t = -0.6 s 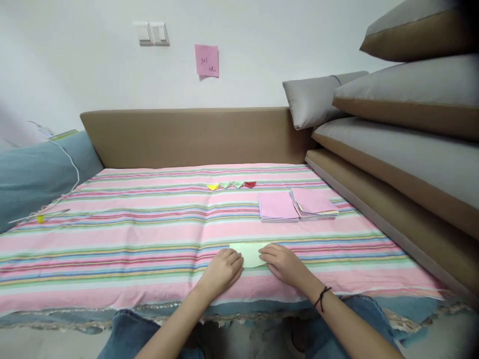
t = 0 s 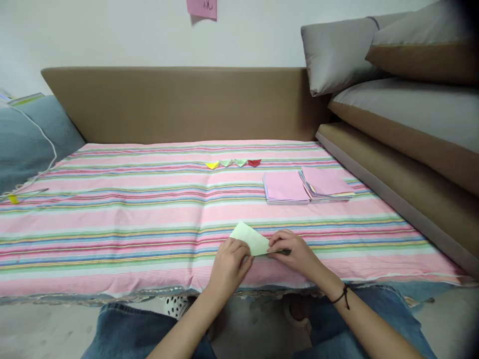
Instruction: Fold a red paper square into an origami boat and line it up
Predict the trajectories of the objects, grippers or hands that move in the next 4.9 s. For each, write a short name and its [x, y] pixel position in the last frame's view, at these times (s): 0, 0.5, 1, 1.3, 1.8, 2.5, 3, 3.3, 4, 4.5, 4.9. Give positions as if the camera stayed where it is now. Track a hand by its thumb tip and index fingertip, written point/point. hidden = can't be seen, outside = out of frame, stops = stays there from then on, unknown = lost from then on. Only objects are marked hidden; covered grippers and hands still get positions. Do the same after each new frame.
light green paper square: [248, 241] [250, 242] [249, 239] [252, 239] [253, 240] [251, 239] [251, 239] [248, 242] [262, 223] [258, 239] [257, 252]
left hand: [252, 256]/[252, 258] [251, 252]/[252, 253] [254, 253]/[262, 242] [255, 248]/[263, 236] [253, 250]/[263, 236] [255, 253]/[264, 235] [254, 252]/[263, 234] [239, 246]/[246, 229] [258, 243]/[255, 243] [241, 235]/[232, 228] [237, 238]/[237, 224]
right hand: [269, 252]/[269, 255] [271, 241]/[279, 249] [271, 240]/[282, 247] [264, 247]/[278, 244] [287, 243]/[290, 238] [278, 272]/[267, 251] [276, 262]/[267, 246] [263, 255]/[258, 248] [257, 238]/[257, 233] [266, 240]/[266, 229] [279, 248]/[270, 246]

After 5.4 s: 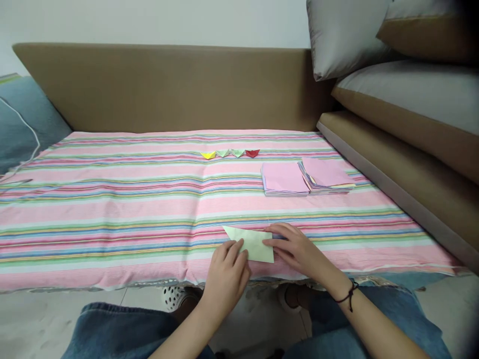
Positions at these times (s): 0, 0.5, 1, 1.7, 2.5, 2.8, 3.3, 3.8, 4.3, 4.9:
light green paper square: [253, 244] [248, 239] [247, 239] [248, 238] [251, 239] [250, 238] [246, 237] stops
left hand: [245, 264]/[251, 255] [249, 253]/[250, 256] [247, 250]/[248, 235] [247, 248]/[251, 231] [248, 249]/[250, 233] [247, 250]/[249, 229] [246, 256]/[256, 238] [249, 252]/[253, 235] [248, 254]/[250, 246] [250, 247]/[249, 250]
right hand: [276, 247]/[263, 243] [273, 242]/[264, 240] [259, 231]/[265, 235] [259, 231]/[268, 235] [256, 244]/[258, 225] [259, 236]/[261, 230] [257, 233]/[261, 236] stops

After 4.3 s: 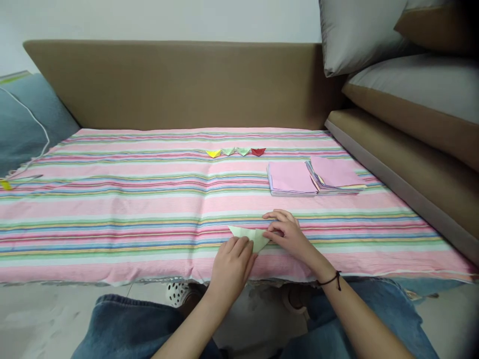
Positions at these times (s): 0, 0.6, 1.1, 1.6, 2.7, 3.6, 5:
left hand: [254, 254]/[256, 246] [256, 246]/[255, 250] [255, 245]/[254, 252] [254, 247]/[255, 237] [254, 254]/[257, 232] stops
right hand: [264, 232]/[270, 239] [261, 231]/[269, 237] [262, 231]/[272, 237] [262, 231]/[272, 237] [267, 243]/[263, 224] [281, 231]/[269, 220] [264, 235]/[268, 216]

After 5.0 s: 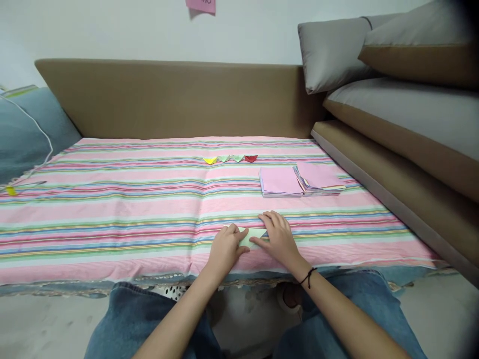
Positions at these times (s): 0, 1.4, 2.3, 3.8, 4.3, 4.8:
light green paper square: [251, 237] [242, 236] [245, 227] [259, 241] [251, 228] [252, 228]
left hand: [247, 250]/[250, 230] [232, 242]/[242, 231] [245, 227]/[240, 220] [260, 249]/[259, 233] [252, 238]/[252, 228] [256, 239]/[255, 227]
right hand: [256, 231]/[260, 215] [254, 238]/[249, 240] [254, 227]/[257, 230] [275, 213]/[270, 222] [258, 226]/[251, 225] [256, 227]/[252, 225]

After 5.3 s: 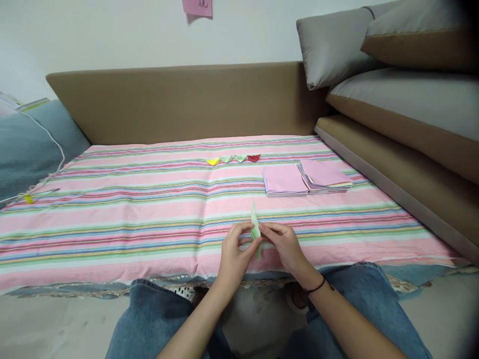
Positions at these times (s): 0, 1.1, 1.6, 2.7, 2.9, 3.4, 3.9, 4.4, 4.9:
light green paper square: [255, 229] [266, 218] [261, 226] [260, 238] [260, 239] [258, 245] [258, 248] [251, 244] [259, 230]
left hand: [260, 238]/[257, 228] [259, 231]/[260, 211] [253, 224]/[254, 207] [256, 239]/[258, 221] [256, 238]/[256, 218] [254, 233]/[252, 228] [257, 234]/[247, 224] [244, 227]/[229, 220] [255, 232]/[241, 226]
right hand: [260, 226]/[255, 225] [262, 221]/[261, 210] [267, 221]/[256, 211] [264, 227]/[263, 222] [263, 227]/[263, 226] [259, 231]/[257, 229] [259, 234]/[258, 235] [267, 228]/[261, 224] [259, 233]/[257, 230]

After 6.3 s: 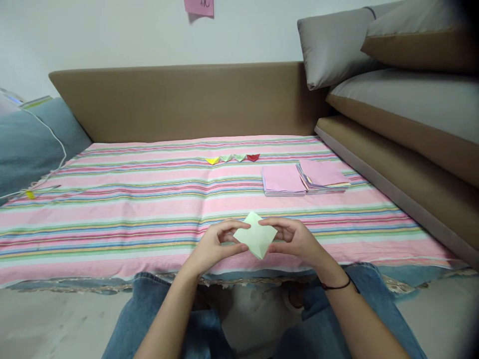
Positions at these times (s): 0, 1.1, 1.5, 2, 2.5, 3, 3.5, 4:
light green paper square: [255, 234] [255, 236] [255, 237] [256, 239] [252, 246] stops
left hand: [249, 247]/[252, 228] [248, 230]/[245, 232] [247, 228]/[240, 235] [250, 230]/[242, 234] [249, 228]/[245, 233] [248, 229]/[242, 236] [249, 228]/[235, 235] [249, 228]/[235, 234]
right hand: [268, 250]/[260, 224] [263, 232]/[265, 231] [263, 227]/[266, 229] [262, 229]/[266, 231] [257, 235]/[261, 237] [256, 235]/[261, 237] [256, 233]/[268, 232] [256, 233]/[267, 230]

